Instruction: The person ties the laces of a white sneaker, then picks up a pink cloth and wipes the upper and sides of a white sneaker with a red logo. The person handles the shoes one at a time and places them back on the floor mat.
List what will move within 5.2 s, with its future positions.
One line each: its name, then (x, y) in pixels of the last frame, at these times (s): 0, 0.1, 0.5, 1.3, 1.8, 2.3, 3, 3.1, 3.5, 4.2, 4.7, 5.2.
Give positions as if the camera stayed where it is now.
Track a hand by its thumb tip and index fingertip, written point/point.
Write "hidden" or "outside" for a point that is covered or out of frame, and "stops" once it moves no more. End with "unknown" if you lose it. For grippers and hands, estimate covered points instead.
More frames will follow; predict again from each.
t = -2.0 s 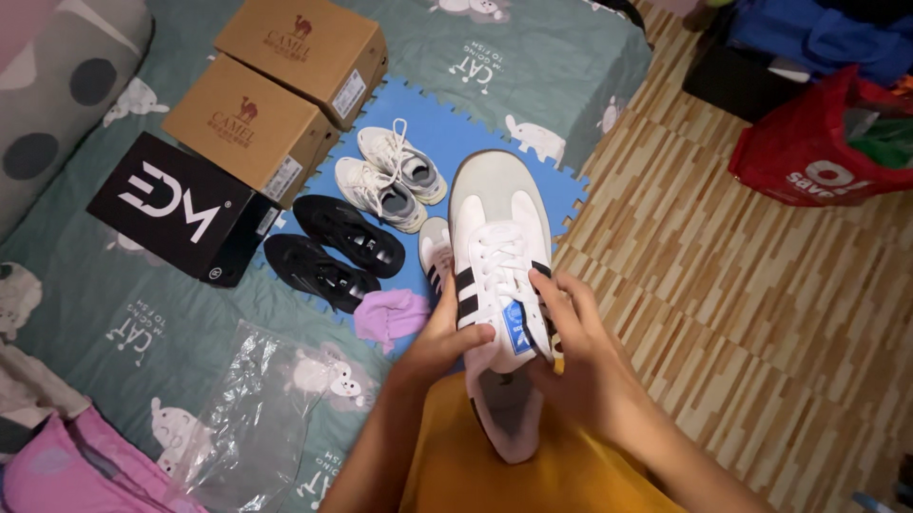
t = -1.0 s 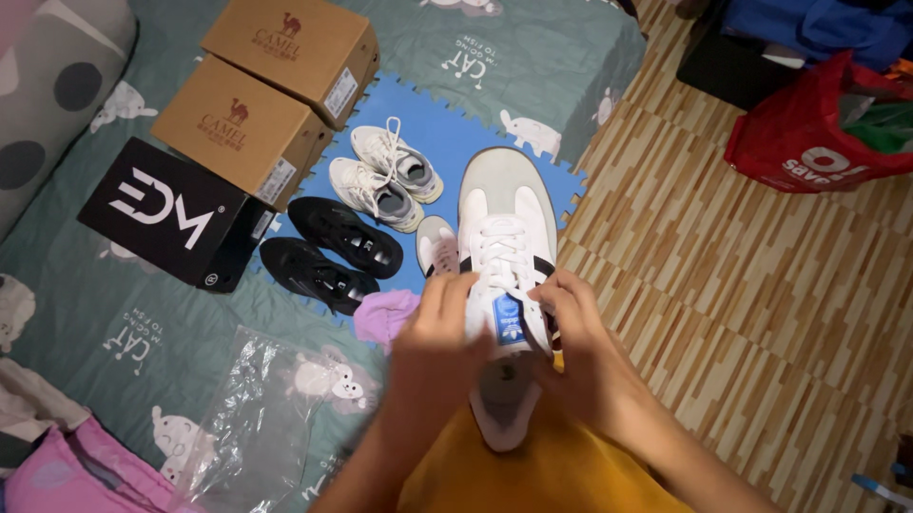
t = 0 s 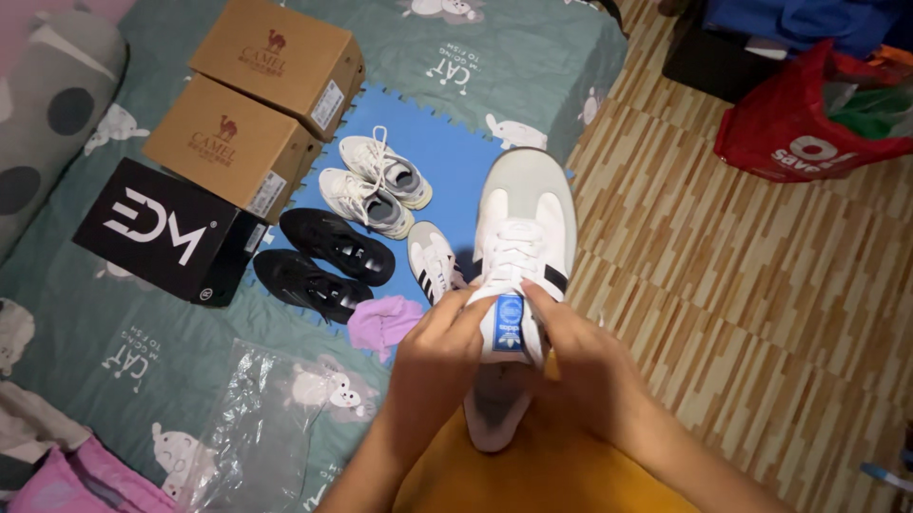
white sneaker with black stripes: (514, 289) (512, 289) (509, 289) (493, 275) (496, 233) (496, 243) (503, 257) stops
left hand: (476, 328)/(491, 295) (496, 330)/(490, 292) (491, 339)/(487, 302) (475, 285)/(475, 269) (482, 256)/(486, 239) (492, 247)/(488, 227) (499, 209)/(505, 212) (497, 205)/(501, 210) (487, 202)/(494, 206) (503, 263)/(504, 252) (508, 261)/(505, 257) (501, 272)/(495, 269)
right hand: (517, 375)/(528, 287) (540, 357)/(532, 285) (531, 354)/(517, 292) (511, 295)/(504, 258) (512, 253)/(516, 232) (528, 240)/(529, 240) (553, 279)/(555, 280) (549, 281)/(551, 284) (550, 286)/(554, 290) (530, 264)/(532, 259) (521, 256)/(531, 247) (512, 259)/(518, 263)

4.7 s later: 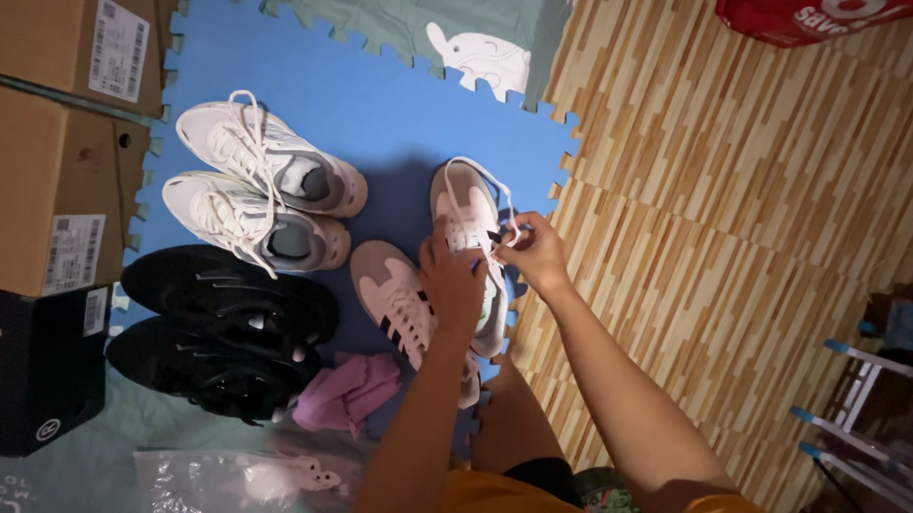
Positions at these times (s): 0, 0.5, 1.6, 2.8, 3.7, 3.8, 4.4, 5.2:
white sneaker with black stripes: (474, 255) (470, 261) (467, 266) (457, 271) (449, 271) (450, 272) (455, 273) (463, 269)
left hand: (486, 266)/(480, 260) (485, 303)/(475, 297) (466, 290)/(446, 262) (443, 331)/(455, 327) (421, 370)/(428, 379) (423, 379)/(430, 384) (442, 374)/(450, 365) (448, 272)/(437, 259)
right hand: (498, 246)/(509, 228) (485, 248)/(492, 246) (476, 291)/(485, 261) (456, 292)/(445, 299) (443, 300)/(435, 297) (457, 255)/(448, 265) (506, 188)/(494, 191) (467, 277)/(464, 271)

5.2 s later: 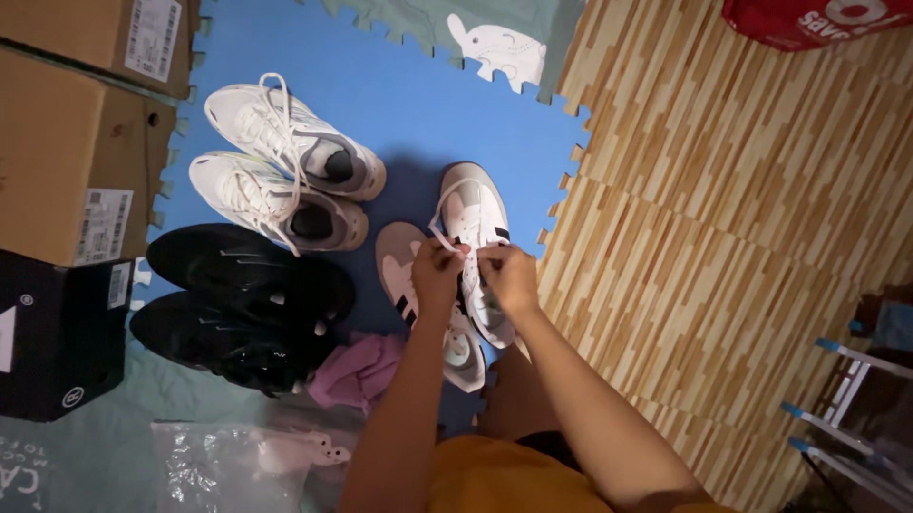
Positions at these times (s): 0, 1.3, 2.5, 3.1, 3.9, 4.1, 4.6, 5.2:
left hand: (462, 256)/(452, 242) (469, 267)/(453, 239) (487, 310)/(487, 315) (534, 347)/(535, 338) (424, 287)/(437, 309) (413, 283)/(423, 305) (398, 298)/(400, 304) (536, 263)/(530, 261)
right hand: (482, 260)/(479, 254) (554, 427)/(562, 428) (496, 356)/(495, 350) (509, 276)/(505, 290) (496, 285)/(496, 275) (492, 284)/(488, 274) (537, 248)/(533, 243) (575, 263)/(577, 255)

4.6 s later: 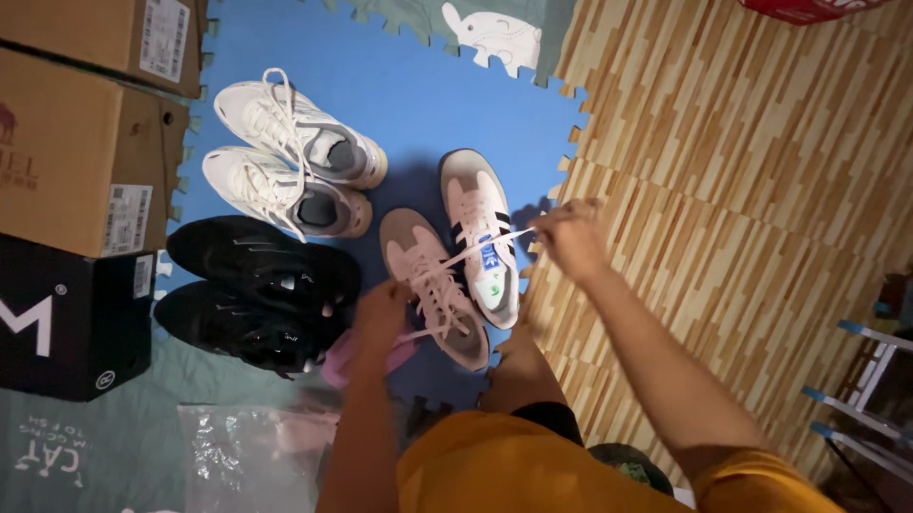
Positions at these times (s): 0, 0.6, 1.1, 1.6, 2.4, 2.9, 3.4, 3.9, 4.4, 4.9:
left hand: (402, 284)/(405, 290) (534, 246)/(529, 244) (547, 257)/(551, 245) (510, 201)/(501, 192) (486, 262)/(488, 247) (496, 251)/(490, 248) (492, 251)/(488, 249) (514, 301)/(504, 293) (520, 344)/(513, 320) (444, 277)/(439, 269)
right hand: (537, 231)/(533, 226) (571, 243)/(573, 235) (536, 253)/(533, 253) (602, 253)/(600, 255) (505, 242)/(502, 242) (502, 245)/(504, 245) (500, 245)/(508, 244) (500, 243)/(498, 247) (505, 247)/(503, 244) (478, 278)/(482, 271)

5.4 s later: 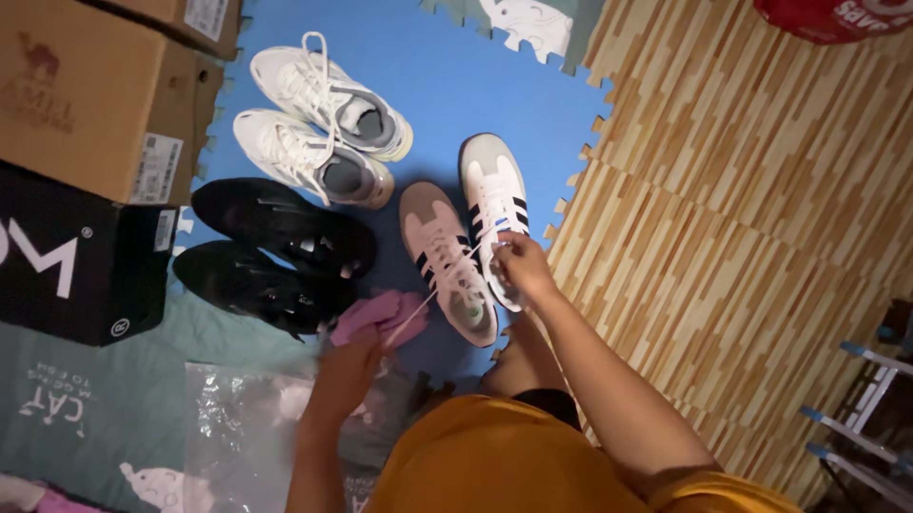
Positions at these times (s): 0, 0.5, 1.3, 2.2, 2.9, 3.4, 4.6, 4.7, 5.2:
left hand: (382, 348)/(381, 349) (367, 377)/(376, 377) (428, 261)/(426, 251) (491, 233)/(481, 236) (498, 250)/(480, 234) (496, 250)/(478, 235) (506, 261)/(516, 265) (495, 256)/(508, 257) (478, 247)/(486, 247)
right hand: (495, 249)/(494, 241) (507, 250)/(502, 232) (507, 239)/(503, 217) (501, 247)/(497, 239) (531, 311)/(536, 313) (596, 449)/(602, 444) (544, 329)/(532, 321) (545, 335)/(538, 327) (565, 305)/(561, 303)

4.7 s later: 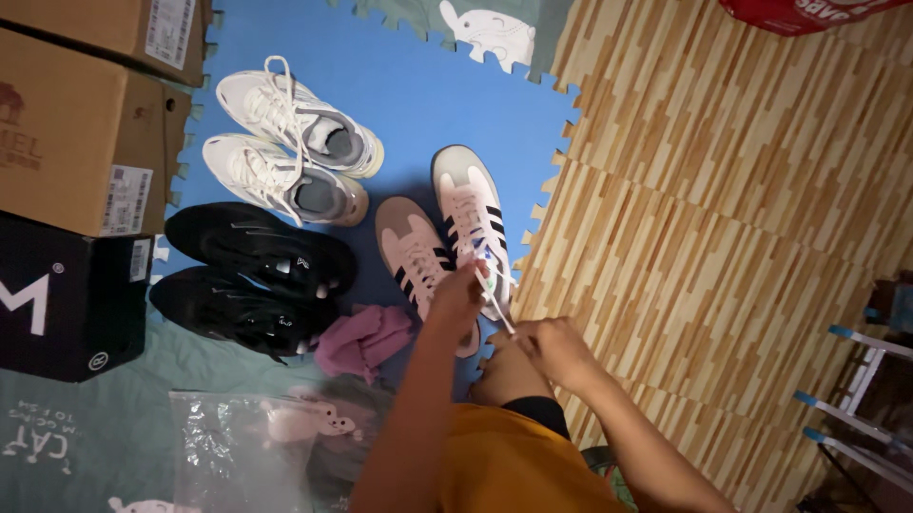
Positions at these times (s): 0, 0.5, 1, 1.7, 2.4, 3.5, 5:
left hand: (472, 265)/(485, 265) (452, 257)/(461, 257) (368, 384)/(376, 388) (457, 256)/(457, 250) (461, 252)/(460, 243) (468, 273)/(460, 260) (423, 232)/(481, 220)
right hand: (524, 339)/(517, 332) (542, 308)/(538, 306) (479, 284)/(473, 271) (480, 258)/(472, 251) (477, 257)/(472, 249) (475, 281)/(486, 278) (529, 363)/(539, 361)

